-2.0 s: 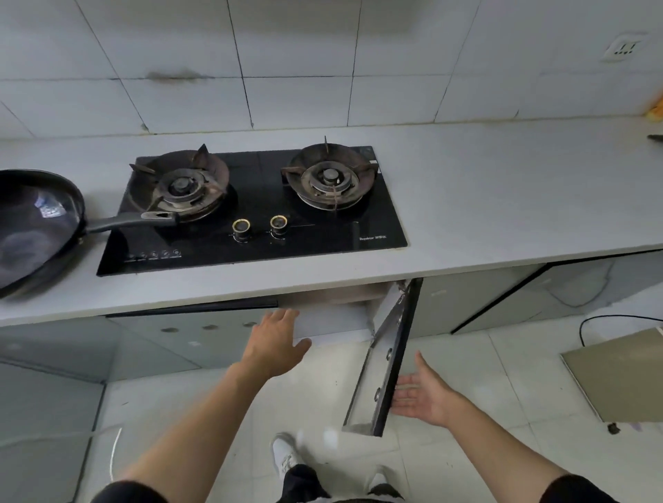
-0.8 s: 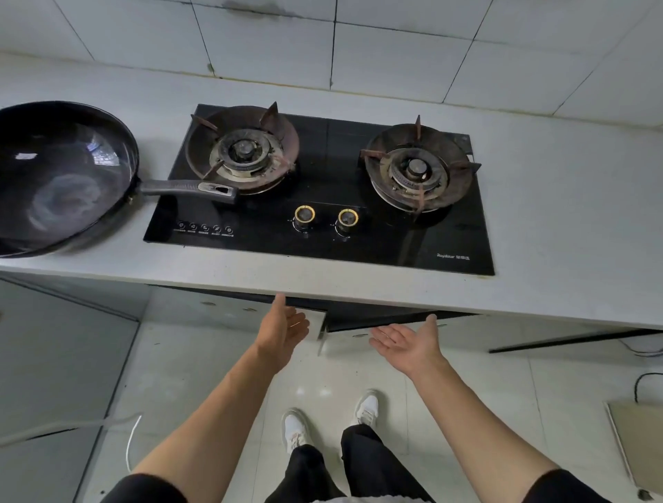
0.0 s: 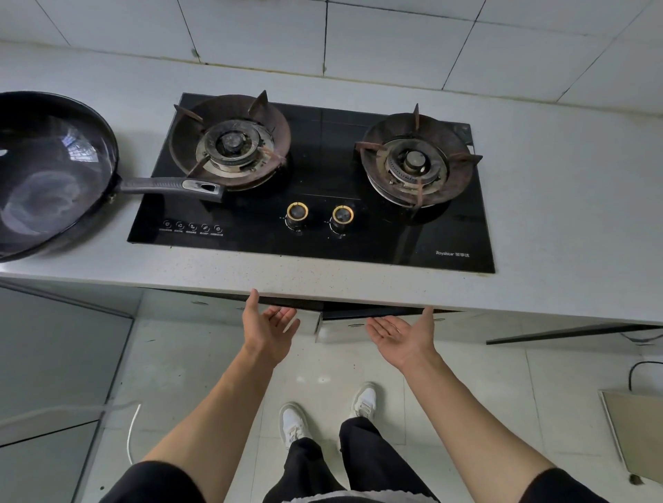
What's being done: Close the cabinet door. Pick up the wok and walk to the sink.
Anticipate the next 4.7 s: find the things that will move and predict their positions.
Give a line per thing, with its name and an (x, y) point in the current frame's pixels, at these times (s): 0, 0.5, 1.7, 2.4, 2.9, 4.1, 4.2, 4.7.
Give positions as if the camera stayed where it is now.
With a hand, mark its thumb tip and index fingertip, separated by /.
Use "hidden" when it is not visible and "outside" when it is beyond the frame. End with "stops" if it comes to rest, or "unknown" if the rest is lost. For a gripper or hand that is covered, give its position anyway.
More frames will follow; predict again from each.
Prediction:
grey cabinet door with black edge: (233, 310) (233, 311) (256, 300) stops
left hand: (259, 290)/(286, 305) (255, 289)/(283, 306) (265, 243)/(264, 253) (216, 221)/(190, 194) (173, 276)/(127, 256) outside outside outside
right hand: (421, 301)/(380, 316) (420, 300)/(380, 311) (363, 236)/(356, 249) (331, 204)/(350, 154) (308, 218)/(305, 167) outside outside (51, 156)/(40, 109)

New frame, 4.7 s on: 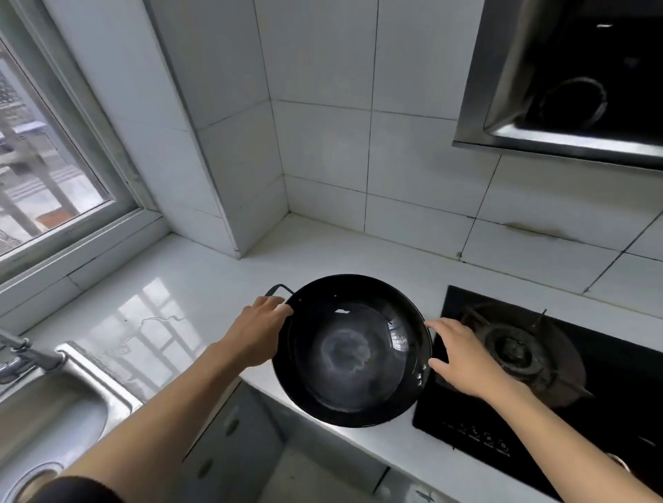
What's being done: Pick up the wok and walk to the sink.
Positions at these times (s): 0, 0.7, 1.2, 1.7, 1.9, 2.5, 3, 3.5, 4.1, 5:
black wok with long handle: (352, 349) (352, 349) (344, 348) (344, 349) (343, 350) (295, 318) (239, 324) (189, 361) (9, 494) outside
left hand: (281, 328)/(292, 309) (267, 317)/(299, 293) (271, 321)/(301, 303) (271, 327)/(299, 305) (268, 329)/(296, 308) (208, 317)/(237, 293) (140, 346)/(168, 317) (59, 437)/(88, 388) outside outside
right hand: (429, 360)/(426, 320) (433, 384)/(425, 339) (438, 383)/(423, 352) (447, 390)/(427, 354) (446, 383)/(424, 353) (401, 321)/(378, 295) (348, 299)/(321, 280) (291, 296)/(260, 292) (143, 351)/(101, 365) (65, 382)/(25, 394)

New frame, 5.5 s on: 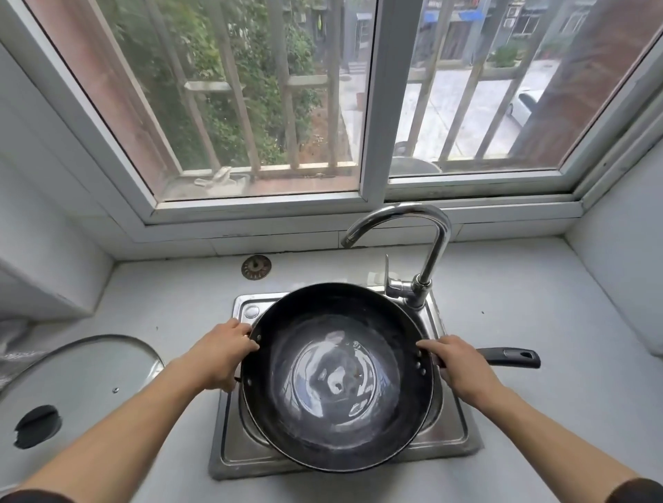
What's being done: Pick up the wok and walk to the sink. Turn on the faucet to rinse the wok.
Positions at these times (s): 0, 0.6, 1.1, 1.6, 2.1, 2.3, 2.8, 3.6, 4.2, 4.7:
chrome faucet lever: (391, 282) (391, 282) (391, 282) (389, 270) (389, 270) (389, 269) (388, 269) (384, 271) (381, 271) (384, 280)
left hand: (233, 387)/(254, 356) (235, 390)/(259, 349) (239, 380)/(262, 341) (243, 377)/(265, 335) (240, 373)/(266, 332) (240, 374)/(265, 333) (240, 375)/(265, 332) stops
right hand: (444, 365)/(415, 339) (440, 370)/(411, 342) (432, 355)/(409, 332) (382, 294)/(380, 268) (392, 291)/(380, 279) (392, 290)/(380, 279) (394, 291)/(380, 278) (395, 294)/(380, 284) (395, 295)/(379, 285) (400, 316)/(385, 290)

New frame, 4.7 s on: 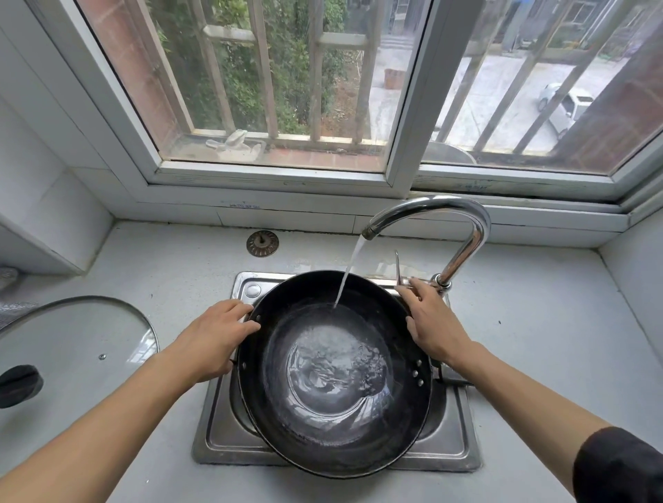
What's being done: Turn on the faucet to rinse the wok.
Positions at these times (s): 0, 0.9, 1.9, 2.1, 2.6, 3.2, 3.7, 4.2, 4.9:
black wok with long handle: (335, 373) (334, 372) (354, 383) (358, 384) (374, 379) (392, 374) (395, 371) (404, 371) (407, 367)
left hand: (237, 364)/(265, 320) (236, 367)/(263, 328) (239, 387)/(267, 352) (240, 390)/(268, 355) (258, 374)/(288, 346) (281, 357)/(309, 336) (292, 352)/(319, 327) (307, 351)/(331, 324) (312, 340)/(337, 313)
right hand: (413, 317)/(399, 286) (447, 382)/(421, 356) (489, 380)/(455, 353) (494, 379)/(460, 352) (529, 386)/(487, 357) (566, 413)/(522, 370) (584, 412)/(536, 366) (610, 439)/(553, 386) (607, 464)/(554, 399)

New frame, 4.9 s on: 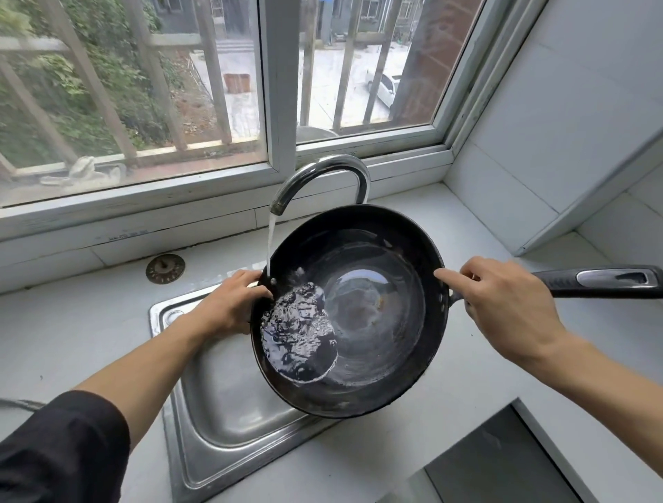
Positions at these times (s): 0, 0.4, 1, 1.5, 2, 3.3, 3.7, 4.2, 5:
black wok with long handle: (350, 311) (349, 306) (338, 292) (312, 285) (286, 267) (208, 253) (189, 259) (175, 267) (178, 294)
left hand: (260, 333)/(273, 299) (260, 323)/(268, 290) (248, 323)/(250, 285) (217, 314)/(217, 281) (190, 298)/(187, 268) (80, 280)/(78, 257) (38, 290)/(47, 261) outside/(18, 277) (1, 369)/(30, 302)
right hand: (492, 303)/(451, 278) (486, 311)/(450, 283) (467, 306)/(435, 276) (434, 300)/(406, 275) (404, 285)/(378, 262) (325, 274)/(309, 253) (309, 276)/(295, 256) (299, 279)/(286, 259) (298, 289)/(286, 267)

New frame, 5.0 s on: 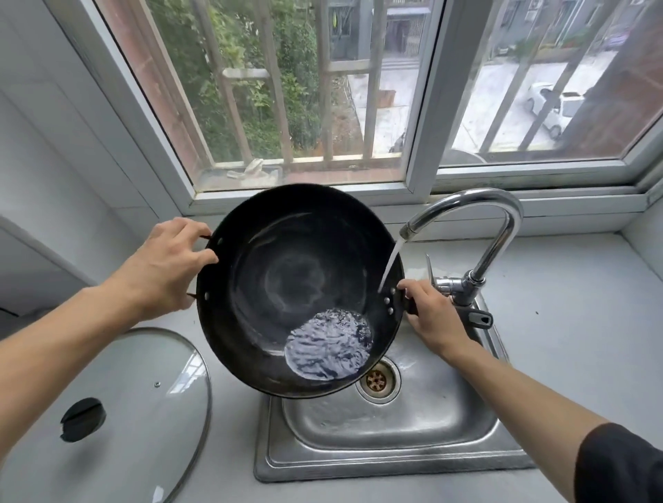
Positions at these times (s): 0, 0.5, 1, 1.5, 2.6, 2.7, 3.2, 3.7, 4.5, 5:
black wok with long handle: (300, 290) (295, 320) (279, 311) (296, 316) (341, 382) (348, 382) (387, 378) (417, 374) (436, 354) (408, 357)
left hand: (180, 312)/(206, 268) (184, 339)/(207, 296) (153, 340)/(176, 293) (189, 333)/(210, 288) (215, 392)/(248, 355) (222, 392)/(254, 357) (257, 387)/(286, 367) (290, 378)/(321, 365) (324, 365)/(347, 336) (304, 363)/(320, 329)
right hand: (406, 316)/(400, 290) (408, 334)/(395, 306) (396, 323)/(380, 297) (411, 326)/(395, 299) (471, 362)/(450, 334) (482, 362)/(457, 335) (531, 350)/(501, 333) (576, 341)/(542, 325) (613, 330)/(578, 307) (566, 354)/(538, 320)

